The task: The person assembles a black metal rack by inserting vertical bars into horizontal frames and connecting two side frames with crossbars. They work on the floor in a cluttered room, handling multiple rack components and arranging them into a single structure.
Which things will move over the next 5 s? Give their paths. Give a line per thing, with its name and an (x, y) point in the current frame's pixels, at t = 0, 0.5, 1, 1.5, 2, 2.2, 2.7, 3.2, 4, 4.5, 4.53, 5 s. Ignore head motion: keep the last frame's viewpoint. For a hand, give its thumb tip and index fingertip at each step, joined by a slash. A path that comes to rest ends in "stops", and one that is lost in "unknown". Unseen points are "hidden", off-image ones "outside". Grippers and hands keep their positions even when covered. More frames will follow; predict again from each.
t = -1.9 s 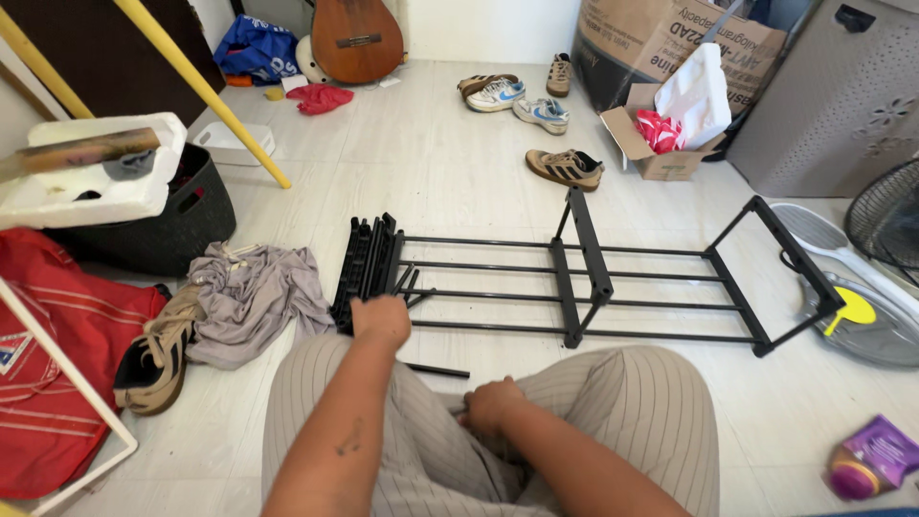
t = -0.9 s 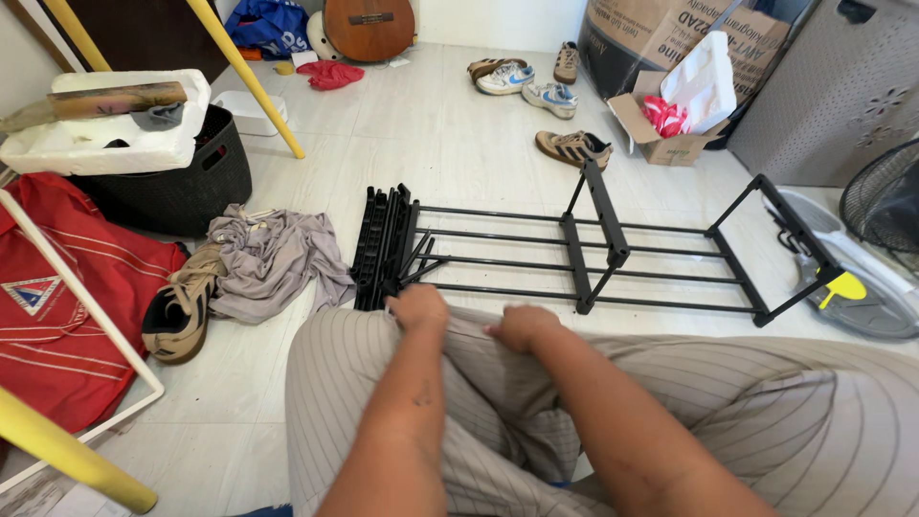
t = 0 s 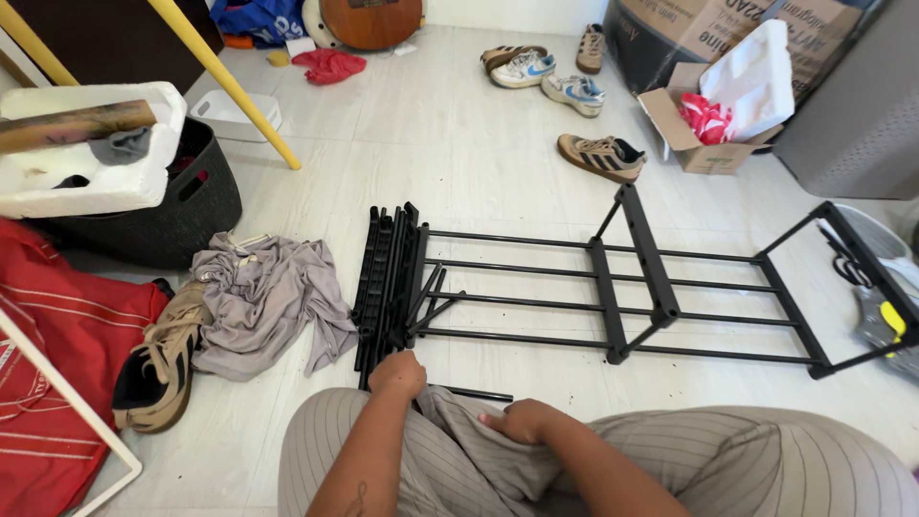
black plastic side bar: hidden hidden (374, 285) (389, 270) (414, 283) (383, 279) (357, 265) (356, 252) (386, 248) stops
short black metal rod: (437, 312) (437, 312) (437, 312) (437, 312) (437, 312) (437, 312) (437, 312) (444, 311) (421, 317) (408, 316) stops
short black metal rod: (477, 393) (477, 393) (476, 376) hidden hidden hidden hidden hidden hidden hidden hidden (480, 366)
left hand: (419, 370)/(410, 370) (392, 334)/(376, 324) (409, 339)/(389, 327) (376, 306)/(398, 311) (422, 327)/(427, 330) (409, 330)/(406, 320) (364, 302)/(377, 301) (366, 296)/(380, 296) (382, 281)/(394, 283) stops
right hand: (481, 416)/(511, 421) (486, 399)/(496, 401) (469, 385)/(471, 380) (454, 381)/(456, 377) (456, 376)/(460, 370) (461, 387)/(465, 377) (471, 378)/(476, 370) (430, 343)/(417, 322) (432, 302)/(432, 296) (408, 313)/(408, 304) (406, 315)/(405, 306) (400, 316)/(401, 315)

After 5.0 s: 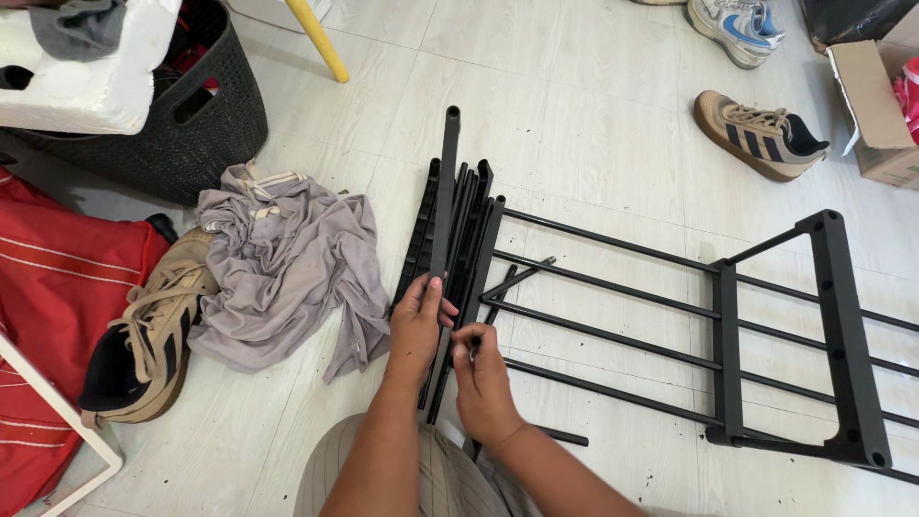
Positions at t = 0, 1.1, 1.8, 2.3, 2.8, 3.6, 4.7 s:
black plastic side bar: (442, 230) (452, 229) (459, 227) (463, 226) (463, 220) (470, 221) (484, 206)
short black metal rod: (518, 277) (518, 277) (522, 279) (527, 204) (528, 171) (531, 166) (515, 170)
left hand: (435, 278)/(447, 275) (442, 279)/(454, 275) (448, 279)/(462, 277) (456, 282)/(463, 278) (457, 279)/(463, 274) (462, 277)/(467, 273) (467, 277)/(476, 272)
right hand: (457, 344)/(459, 340) (449, 344)/(465, 358) (499, 306)/(482, 289) (539, 176)/(532, 178) (540, 139)/(535, 146) (545, 131)/(541, 138) (516, 147)/(518, 151)

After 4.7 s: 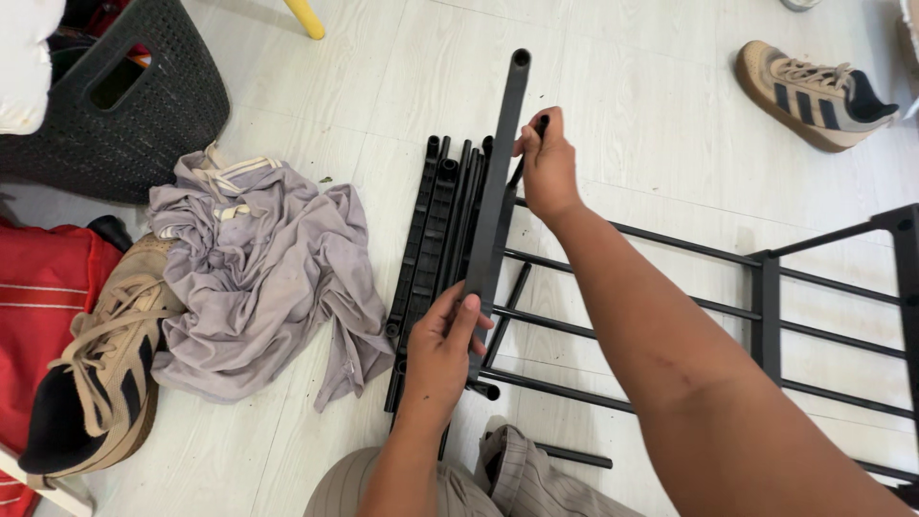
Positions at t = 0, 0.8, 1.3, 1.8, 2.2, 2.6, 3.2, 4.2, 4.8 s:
black plastic side bar: (492, 210) (506, 244) (506, 253) (511, 248) (512, 240) (512, 243) (508, 238) stops
left hand: (474, 301)/(483, 288) (480, 312)/(498, 305) (495, 300)/(512, 298) (498, 299)/(511, 308) (504, 294)/(516, 297) (505, 298)/(514, 302) (458, 369)/(465, 349) (533, 266)/(418, 190) (506, 235)/(414, 174)
right hand: (527, 129)/(530, 133) (508, 275)/(514, 227) (505, 266)/(526, 219) (507, 265)/(527, 219) (513, 257)/(530, 213) (511, 261)/(527, 217) (509, 257)/(521, 224) (496, 265)/(514, 234) (501, 266)/(496, 267)

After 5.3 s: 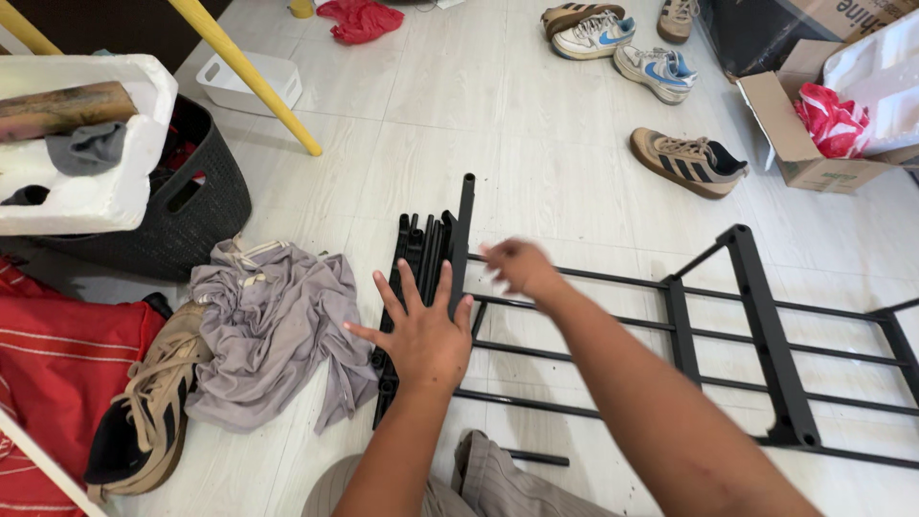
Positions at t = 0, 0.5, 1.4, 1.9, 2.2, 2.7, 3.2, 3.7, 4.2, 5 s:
black plastic side bar: (459, 258) (463, 259) (462, 259) (461, 256) (467, 254) (466, 255) (453, 272) (447, 269) (448, 281) (448, 281)
short black metal rod: (534, 457) (534, 457) (534, 457) (534, 457) (534, 457) (534, 457) (534, 457) (514, 450) (495, 445) (468, 428)
left hand: (469, 301)/(443, 264) (471, 321)/(447, 270) (472, 318)/(445, 269) (471, 319)/(445, 269) (474, 319)/(449, 268) (473, 317)/(447, 272) (466, 317)/(439, 269) (459, 314)/(426, 281) (363, 371)/(345, 363) (391, 424)/(388, 421)
right hand: (481, 247)/(489, 260) (468, 166)/(475, 179) (476, 165)/(479, 185) (465, 128)/(499, 117) (427, 74)/(457, 47) (436, 109)/(456, 99) (435, 162)/(455, 148) (501, 424)/(505, 413) (527, 486)/(513, 470) (520, 462)/(496, 450)

